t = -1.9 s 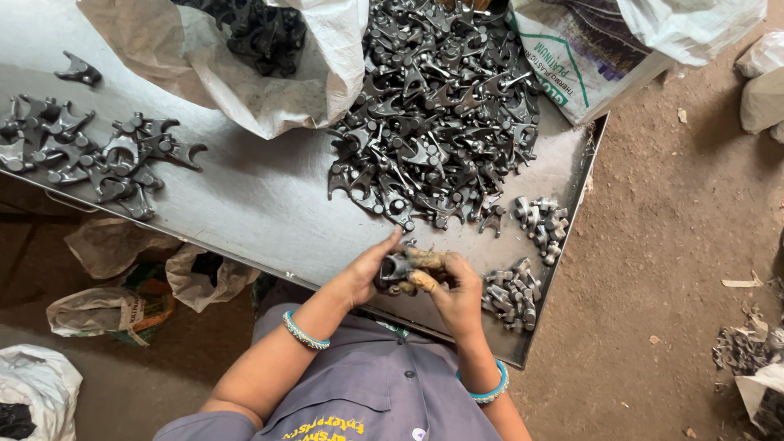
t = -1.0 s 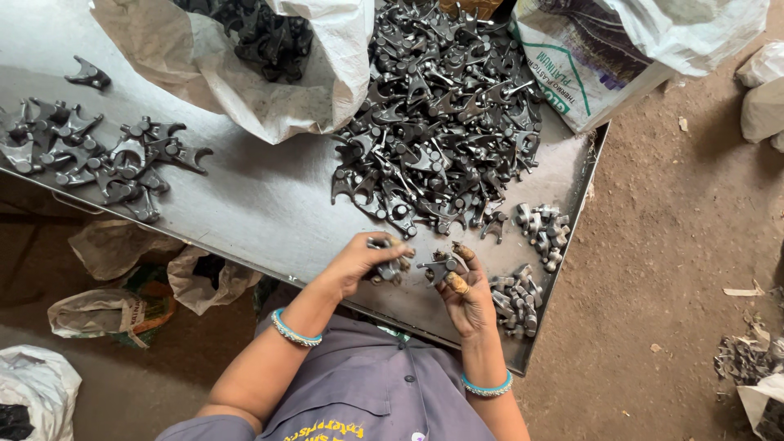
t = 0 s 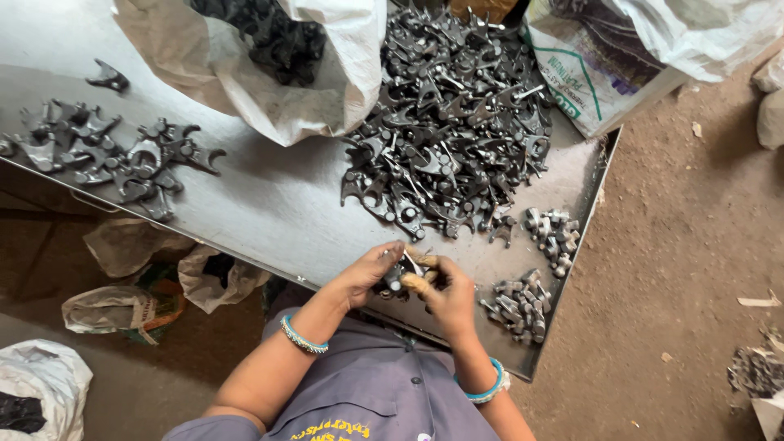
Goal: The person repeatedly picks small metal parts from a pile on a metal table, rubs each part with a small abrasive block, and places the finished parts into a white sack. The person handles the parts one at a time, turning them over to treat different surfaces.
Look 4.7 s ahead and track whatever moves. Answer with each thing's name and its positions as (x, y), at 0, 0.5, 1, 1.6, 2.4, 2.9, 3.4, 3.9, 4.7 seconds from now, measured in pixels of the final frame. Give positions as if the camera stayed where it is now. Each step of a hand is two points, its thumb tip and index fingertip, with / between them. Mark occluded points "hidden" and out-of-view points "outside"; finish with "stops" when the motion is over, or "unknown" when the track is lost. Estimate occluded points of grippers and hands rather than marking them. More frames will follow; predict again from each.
bunch of dark metal forks: (394, 281) (279, 95) hidden hidden hidden hidden hidden hidden hidden
dark metal fork: hidden (410, 216) (420, 242) (423, 263) hidden hidden hidden hidden hidden
dark metal fork: hidden hidden hidden hidden (393, 219) (432, 266) (458, 268) (430, 265) (390, 252)
bunch of dark metal forks: hidden hidden hidden hidden (363, 233) (350, 207) (399, 254) (405, 272) (378, 259)
left hand: (401, 244)/(417, 255) (238, 69)/(258, 59) (317, 91)/(299, 78) (412, 248)/(417, 245) (382, 215)/(382, 216) (368, 214)/(353, 192) (415, 250)/(408, 232) (409, 234)/(422, 252) (400, 241)/(395, 243)
right hand: (407, 277)/(420, 265) (403, 249)/(416, 227) (421, 252)/(437, 242) (434, 278)/(443, 261) (394, 245)/(405, 218) (419, 273)/(443, 267) (469, 263)/(471, 258) (447, 270)/(449, 265) (437, 257)/(444, 241)

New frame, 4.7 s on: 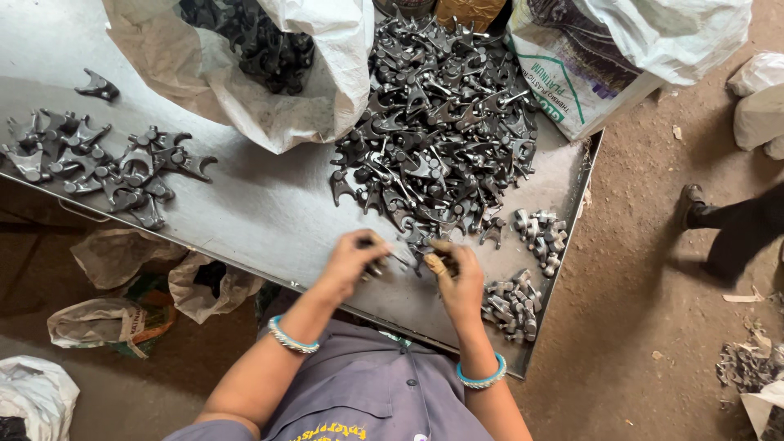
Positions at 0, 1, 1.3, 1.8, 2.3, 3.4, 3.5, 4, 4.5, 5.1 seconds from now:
dark metal fork: (382, 256) (62, 91) stops
dark metal fork: (435, 254) (446, 263) (444, 266) (332, 216) (139, 133) stops
dark metal fork: hidden (417, 273) (420, 271) (423, 267) (426, 268) (382, 255) hidden hidden hidden hidden
bunch of dark metal forks: (371, 263) (393, 261) (407, 268) (309, 227) (333, 230) (381, 258) (362, 233) (353, 221) (374, 250) (393, 292)
dark metal fork: hidden hidden hidden hidden hidden hidden (421, 219) (430, 239) (439, 265) (432, 266)
left hand: (393, 245)/(388, 248) (415, 258)/(420, 243) (431, 269)/(430, 264) (320, 206)/(318, 208) (347, 212)/(354, 207) (388, 227)/(392, 234) (381, 218)/(379, 210) (373, 221)/(357, 194) (396, 248)/(387, 236) (417, 255)/(415, 281)
right hand: (429, 260)/(435, 244) (462, 267)/(457, 260) (455, 267)/(449, 261) (407, 278)/(431, 259) (426, 279)/(444, 257) (415, 245)/(424, 222) (414, 226)/(423, 199) (420, 248)/(428, 235) (455, 274)/(459, 251) (445, 270)/(438, 255)

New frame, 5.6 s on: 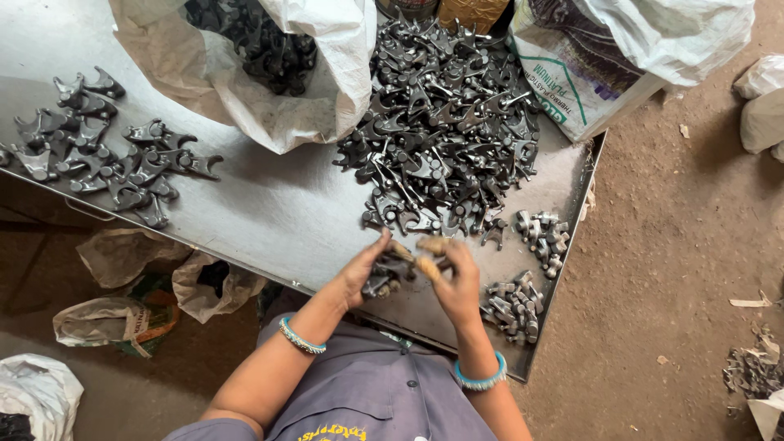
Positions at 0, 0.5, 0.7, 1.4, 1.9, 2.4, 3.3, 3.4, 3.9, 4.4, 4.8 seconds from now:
bunch of dark metal forks: (387, 272) (358, 260) (375, 271) (398, 284) (288, 145) hidden hidden hidden hidden hidden hidden
dark metal fork: (425, 223) (431, 230) (440, 246) (411, 276) hidden hidden hidden hidden hidden hidden hidden
bunch of dark metal forks: hidden hidden hidden hidden hidden hidden (404, 247) (410, 250) (385, 255) (389, 241) (398, 263)
dark metal fork: hidden hidden hidden hidden (437, 247) (433, 255) (448, 265) (450, 266) (428, 256) (451, 258) (453, 266)
left hand: (392, 232)/(407, 254) (377, 243)/(377, 239) (396, 254)/(400, 247) (408, 250)/(421, 264) (281, 103)/(296, 110) (359, 172)/(344, 152) (424, 264)/(396, 233) (424, 261)/(406, 237) (402, 230)/(394, 237) (406, 255)/(396, 231) (410, 243)/(408, 254)
right hand: (418, 262)/(422, 245) (434, 239)/(445, 227) (453, 252)/(461, 231) (424, 271)/(416, 265) (412, 268)/(432, 242) (416, 265)/(432, 247) (460, 267)/(455, 248) (460, 267)/(457, 251) (420, 258)/(434, 249) (435, 268)/(458, 255) (462, 275)/(466, 259)

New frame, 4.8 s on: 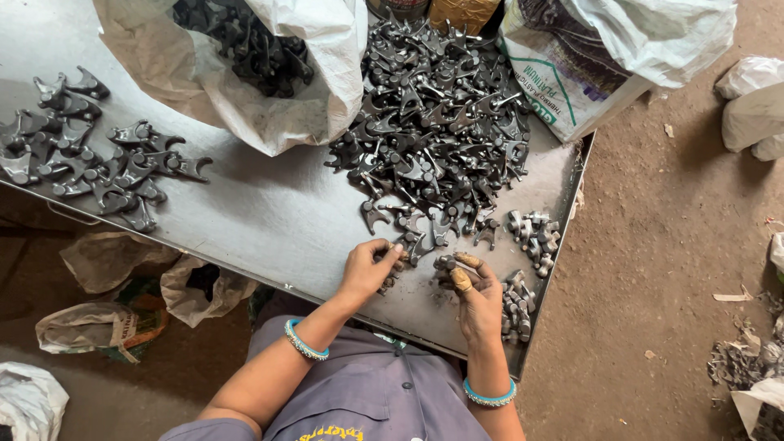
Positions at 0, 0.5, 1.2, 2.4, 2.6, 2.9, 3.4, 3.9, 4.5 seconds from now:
bunch of dark metal forks: (391, 263) (373, 263) (343, 261) (390, 278) (390, 285) (391, 286) (354, 232) (360, 224) (385, 243)
dark metal fork: (420, 244) (413, 258) (374, 261) (180, 141) stops
dark metal fork: hidden hidden (401, 266) (424, 274) (419, 269) (417, 271) hidden hidden hidden
dark metal fork: hidden hidden hidden hidden hidden hidden (404, 220) (418, 251) (417, 263)
left hand: (403, 244)/(400, 255) (391, 240)/(391, 247) (366, 256)/(357, 253) (417, 253)/(410, 260) (416, 256)/(410, 268) (413, 253)/(413, 270) (374, 221)/(372, 210) (374, 219)/(364, 198) (394, 243)/(392, 226)
right hand: (455, 275)/(459, 259) (401, 273)/(418, 257) (377, 279)/(390, 254) (443, 260)/(433, 253) (441, 258)/(429, 255) (440, 256)/(428, 257) (406, 232)/(415, 212) (410, 260)/(414, 247) (408, 279)/(422, 257)

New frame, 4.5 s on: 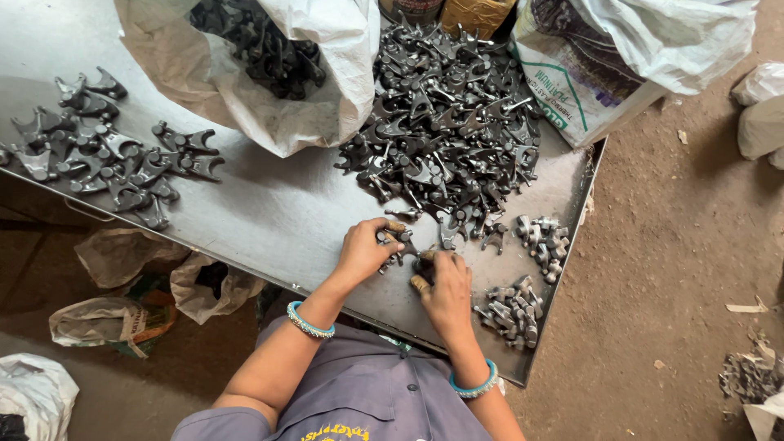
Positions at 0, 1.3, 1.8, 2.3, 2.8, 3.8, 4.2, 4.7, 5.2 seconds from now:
bunch of dark metal forks: (392, 245) (403, 294) (372, 278) (289, 220) (401, 282) (387, 275) (386, 272) (282, 156) hidden
dark metal fork: (424, 266) (443, 276) (443, 277) (408, 247) (424, 270) (410, 260) (410, 262) hidden hidden
left hand: (401, 245)/(399, 228) (424, 264)/(425, 281) (391, 250)/(391, 266) (278, 185)/(296, 189) (419, 255)/(420, 263) (404, 260)/(403, 264) (404, 261)/(398, 261) (276, 120)/(273, 117) (391, 173)/(379, 155)
right hand: (414, 281)/(429, 260) (454, 266)/(448, 267) (433, 267)/(435, 264) (394, 252)/(411, 235) (433, 285)/(451, 258) (415, 283)/(424, 258) (413, 285)/(424, 260) (434, 261)/(459, 242) (430, 247)/(449, 240)

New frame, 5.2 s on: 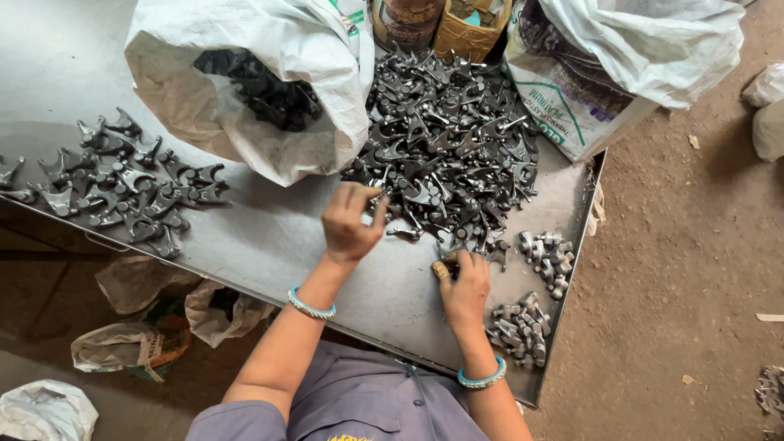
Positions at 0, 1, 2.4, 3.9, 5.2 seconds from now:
bunch of dark metal forks: (451, 266) (458, 305) (352, 243) (402, 299) (412, 312)
dark metal fork: hidden hidden (416, 251) (450, 290) (438, 289)
left hand: (393, 194)/(380, 177) (416, 269)/(415, 249) (346, 208)/(356, 218) (403, 258)/(419, 285) (428, 286)/(433, 294)
right hand: (436, 265)/(454, 258) (474, 284)/(465, 286) (410, 254)/(430, 235) (429, 292)/(435, 274) (456, 289)/(453, 286)

